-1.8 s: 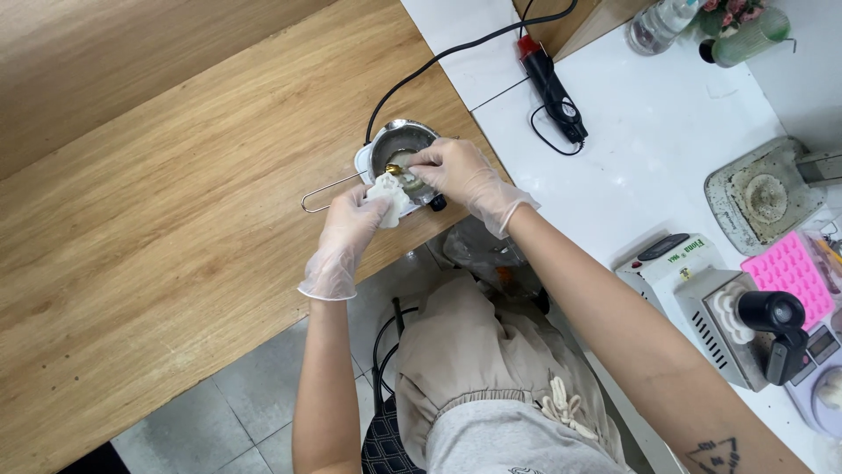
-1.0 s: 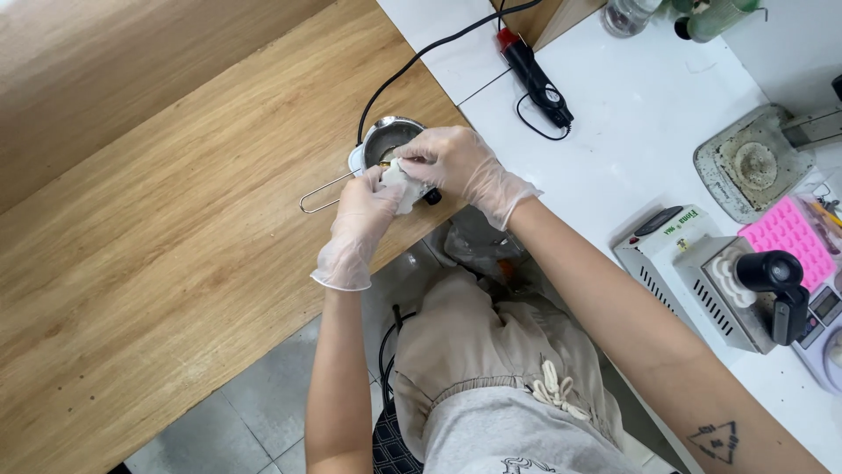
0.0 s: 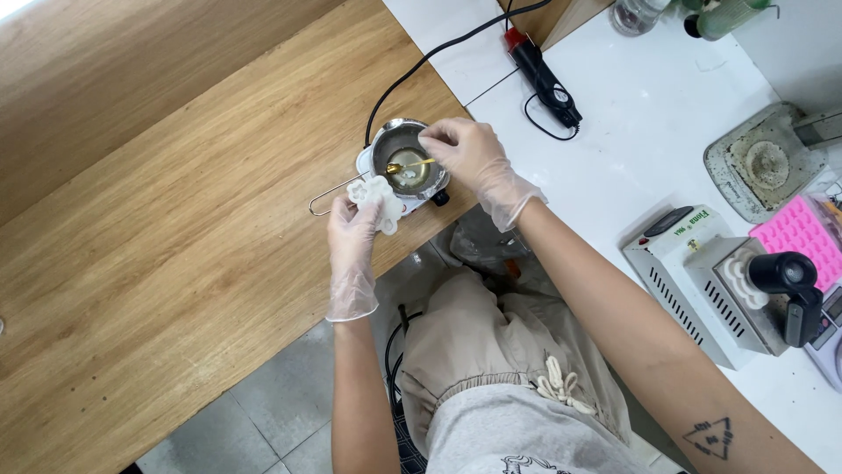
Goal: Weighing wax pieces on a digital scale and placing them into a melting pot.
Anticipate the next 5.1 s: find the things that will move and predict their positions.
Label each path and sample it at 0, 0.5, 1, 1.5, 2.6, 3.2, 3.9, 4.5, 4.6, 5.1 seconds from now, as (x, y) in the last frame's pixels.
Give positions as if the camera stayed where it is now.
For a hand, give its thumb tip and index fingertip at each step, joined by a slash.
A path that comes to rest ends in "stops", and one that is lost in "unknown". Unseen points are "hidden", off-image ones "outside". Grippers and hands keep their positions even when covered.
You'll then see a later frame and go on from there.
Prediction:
white silicone flower mold: (376, 203) (404, 195) (433, 197) (449, 182) (447, 198) (447, 196) (423, 191) (407, 189) stops
left hand: (384, 197)/(366, 193) (410, 196)/(391, 185) (427, 197)/(418, 183) (434, 200)/(430, 187) (422, 184)/(435, 203) (424, 182)/(438, 206) (400, 188)/(417, 210) (401, 178)/(417, 197) stops
right hand: (418, 147)/(422, 142) (427, 181)/(417, 173) (443, 168)/(441, 174) (461, 160)/(460, 170) (449, 183)/(449, 181) (452, 183)/(452, 181) (439, 195)/(429, 176) (414, 201)/(405, 181) (415, 198)/(406, 182) (418, 194)/(405, 183)

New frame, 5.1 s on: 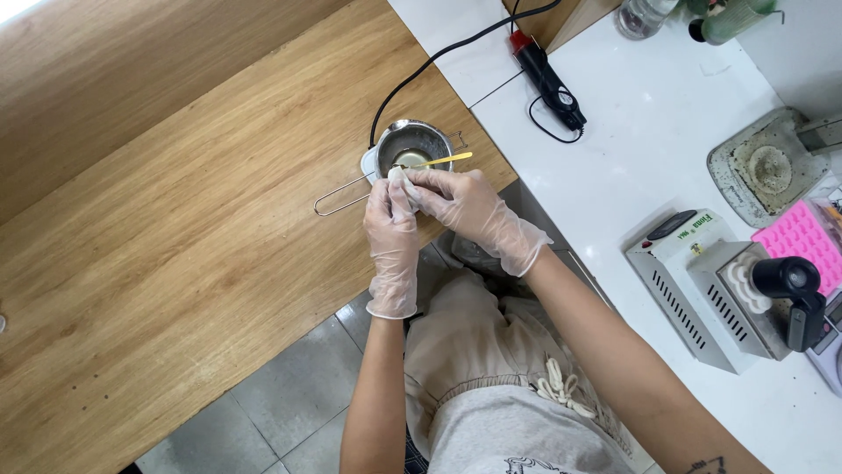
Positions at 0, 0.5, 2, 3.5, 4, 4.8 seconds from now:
white silicone flower mold: (403, 187) (403, 186) (367, 176) (408, 179) (406, 175) (389, 170)
left hand: (396, 176)/(409, 195) (398, 174)/(409, 193) (345, 180)/(360, 192) (407, 186)/(411, 198) (399, 178)/(405, 191) (369, 180)/(382, 180)
right hand: (416, 193)/(403, 182) (407, 193)/(397, 179) (414, 174)/(417, 165) (416, 181)/(405, 167) (424, 175)/(416, 170) (418, 152)/(413, 142)

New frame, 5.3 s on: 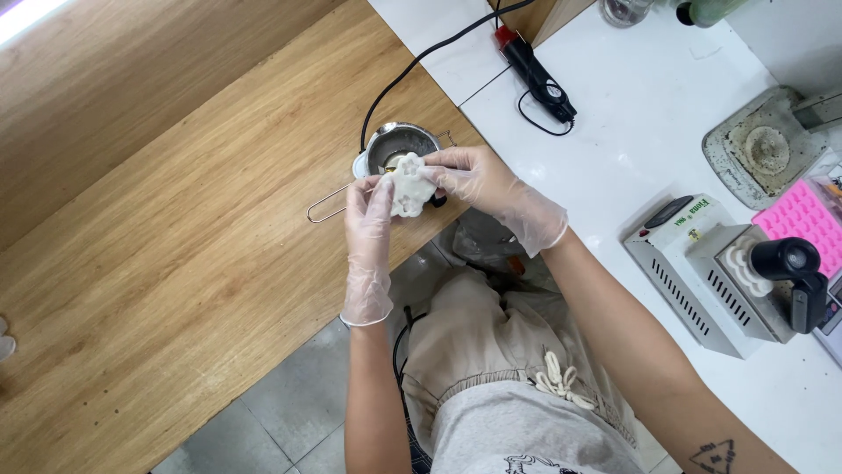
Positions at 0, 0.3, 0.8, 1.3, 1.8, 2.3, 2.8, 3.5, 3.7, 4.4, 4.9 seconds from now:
white silicone flower mold: (409, 184) (407, 182) (410, 185) (407, 181) (403, 181) (395, 181) (396, 188) (394, 192) (391, 188) (396, 185) (400, 175)
left hand: (386, 179)/(382, 179) (408, 190)/(404, 184) (412, 194)/(403, 188) (407, 190)/(402, 182) (401, 187)/(397, 176) (393, 188)/(392, 181) (394, 191)/(396, 186) (391, 196)/(392, 201) (391, 190)/(394, 196) (383, 165)/(395, 177) (389, 152)/(400, 172)
right hand: (428, 176)/(421, 160) (428, 169)/(418, 156) (428, 172)/(423, 165) (422, 190)/(420, 172) (416, 183)/(417, 176) (416, 167)/(419, 175) (412, 182)/(420, 184) (413, 185)/(427, 190) (409, 186)/(414, 189) (410, 174)/(403, 164) (403, 172)/(403, 168)

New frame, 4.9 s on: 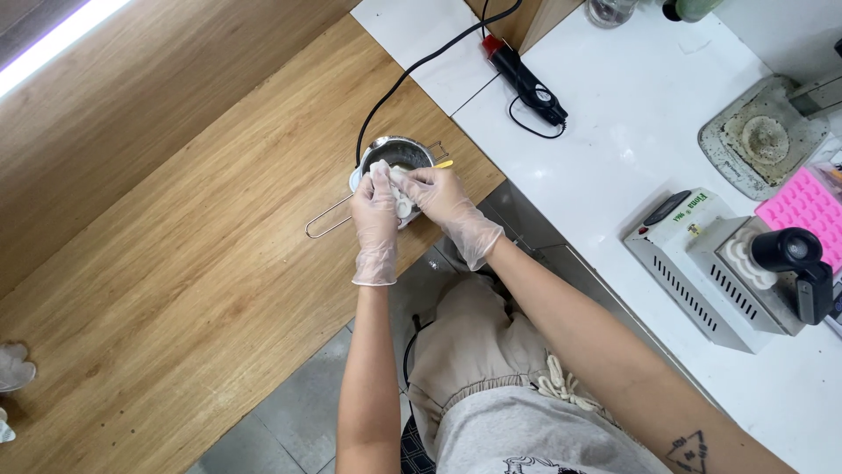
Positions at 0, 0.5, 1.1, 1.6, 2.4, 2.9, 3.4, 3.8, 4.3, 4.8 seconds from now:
right hand: (395, 185)/(396, 181) (405, 172)/(406, 183) (406, 177)/(412, 176) (391, 199)/(388, 182) (407, 178)/(410, 179) (404, 178)/(399, 168) (402, 186)/(405, 178) (408, 177)/(406, 181) (415, 162)/(416, 164) (408, 177)/(400, 167)

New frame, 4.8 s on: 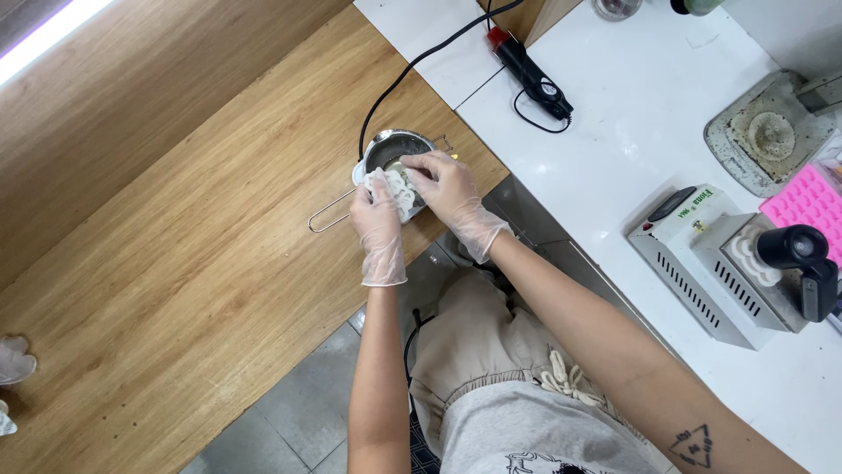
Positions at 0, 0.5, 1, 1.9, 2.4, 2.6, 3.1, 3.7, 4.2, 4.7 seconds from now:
left hand: (380, 176)/(386, 190) (391, 166)/(402, 184) (395, 172)/(401, 180) (416, 213)/(397, 196) (408, 215)/(390, 203) (410, 205)/(396, 195) (407, 210)/(396, 197) (399, 209)/(392, 203) (390, 204)/(386, 202) (398, 199)/(383, 191)
right hand: (409, 174)/(402, 164) (401, 178)/(401, 162) (417, 161)/(416, 163) (404, 169)/(396, 151) (404, 184)/(392, 172) (402, 192)/(393, 174) (400, 196)/(394, 176) (405, 171)/(399, 168) (408, 181)/(390, 150) (402, 185)/(385, 166)

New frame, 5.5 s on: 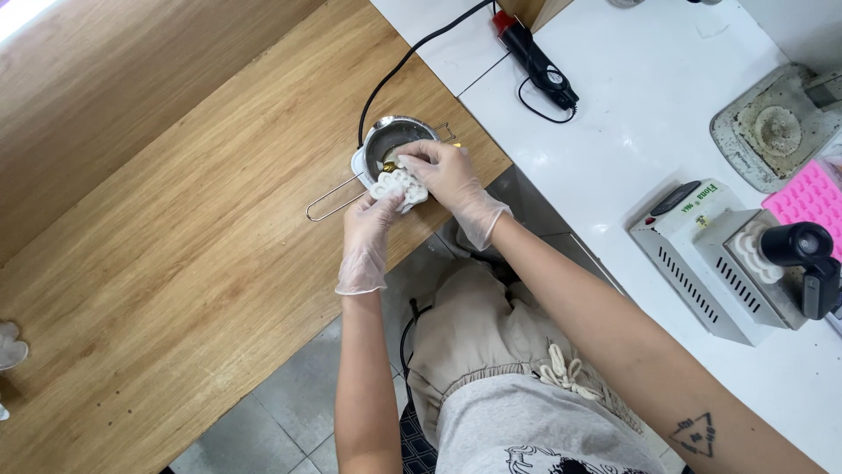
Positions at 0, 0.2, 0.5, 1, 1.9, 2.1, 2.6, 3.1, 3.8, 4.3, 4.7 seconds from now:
white silicone flower mold: (399, 190) (391, 188) (396, 190) (368, 203) (483, 226) (524, 245) (669, 284) (677, 301) (837, 214) (814, 135) (814, 135)
left hand: (405, 193)/(394, 186) (398, 188)/(387, 183) (402, 190)/(392, 186) (378, 213)/(362, 205) (475, 241)/(467, 220) (502, 262)/(509, 243) (556, 278)/(551, 267) (538, 291)/(537, 288) (540, 282)/(538, 280) (499, 283)/(500, 284) (450, 258)/(444, 245)
right hand: (405, 165)/(400, 155) (397, 181)/(392, 163) (401, 162)/(395, 152) (402, 163)/(388, 152) (543, 176)/(499, 177) (551, 248)/(536, 238) (677, 309)/(663, 298) (698, 305)/(675, 295) outside/(838, 225) outside/(828, 195) outside/(798, 119)

